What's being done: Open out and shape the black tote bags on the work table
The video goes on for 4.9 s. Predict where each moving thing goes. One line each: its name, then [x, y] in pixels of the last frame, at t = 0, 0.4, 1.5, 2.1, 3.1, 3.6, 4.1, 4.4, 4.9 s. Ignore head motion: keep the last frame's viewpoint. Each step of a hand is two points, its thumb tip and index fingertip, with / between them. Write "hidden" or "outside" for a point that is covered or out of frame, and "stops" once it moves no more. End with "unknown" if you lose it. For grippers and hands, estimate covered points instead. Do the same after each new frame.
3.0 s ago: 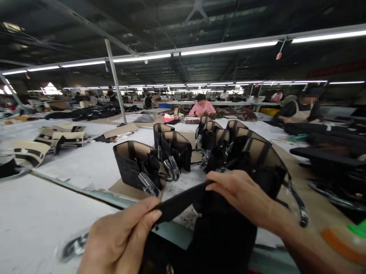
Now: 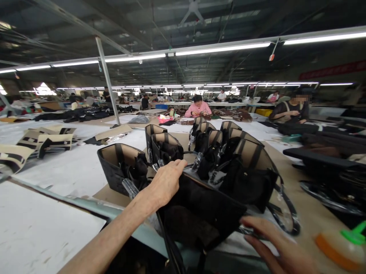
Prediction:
black tote bag: [199, 213] [202, 218] [199, 213] [197, 213] [191, 212] [190, 212] [203, 213] [206, 215] [207, 213]
left hand: [174, 177]/[186, 171] [192, 186]/[205, 186] [197, 186]/[194, 190] [193, 178]/[190, 181] [184, 182]/[183, 168] [166, 183]/[172, 181] [170, 180]/[172, 168] [180, 175]/[187, 167] [187, 172]/[189, 175]
right hand: [247, 234]/[241, 211] [233, 205]/[230, 197] [230, 191]/[227, 189] [228, 190]/[224, 181] [199, 175]/[201, 181] [199, 175]/[200, 177] [217, 178]/[219, 183] [224, 183]/[228, 190] [223, 182]/[226, 189]

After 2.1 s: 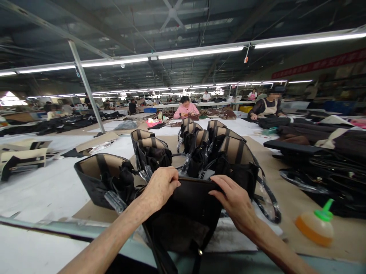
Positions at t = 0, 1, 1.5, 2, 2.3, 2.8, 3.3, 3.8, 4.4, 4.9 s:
black tote bag: [184, 219] [178, 219] [176, 219] [189, 218] [193, 220] [194, 217] [189, 215] [192, 215] [194, 212] [194, 213]
left hand: [178, 182]/[175, 186] [170, 187]/[168, 173] [151, 191]/[157, 189] [155, 188]/[157, 175] [165, 181]/[173, 172] [173, 177]/[175, 179] [168, 183]/[173, 185] [172, 178]/[173, 178] [171, 173]/[174, 175] [172, 172]/[174, 174]
right hand: [213, 190]/[209, 181] [184, 178]/[187, 184] [185, 178]/[186, 180] [201, 180]/[204, 184] [208, 183]/[213, 190] [208, 183]/[212, 189] [205, 175]/[209, 181] [204, 177]/[208, 181] [204, 175]/[207, 179] [192, 170]/[195, 174]

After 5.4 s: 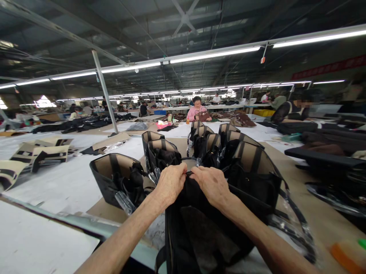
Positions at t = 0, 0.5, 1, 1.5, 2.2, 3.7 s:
black tote bag: [206, 226] [209, 224] [211, 221] [213, 226] [199, 239] [182, 246]
left hand: [182, 175]/[185, 177] [172, 186]/[174, 174] [174, 177]/[177, 178] [176, 177]/[180, 178] [172, 214]/[170, 190] [146, 230]/[151, 224]
right hand: [192, 175]/[195, 179] [190, 174]/[194, 177] [182, 174]/[188, 177] [179, 177]/[183, 176] [198, 185]/[206, 190] [177, 185]/[187, 186]

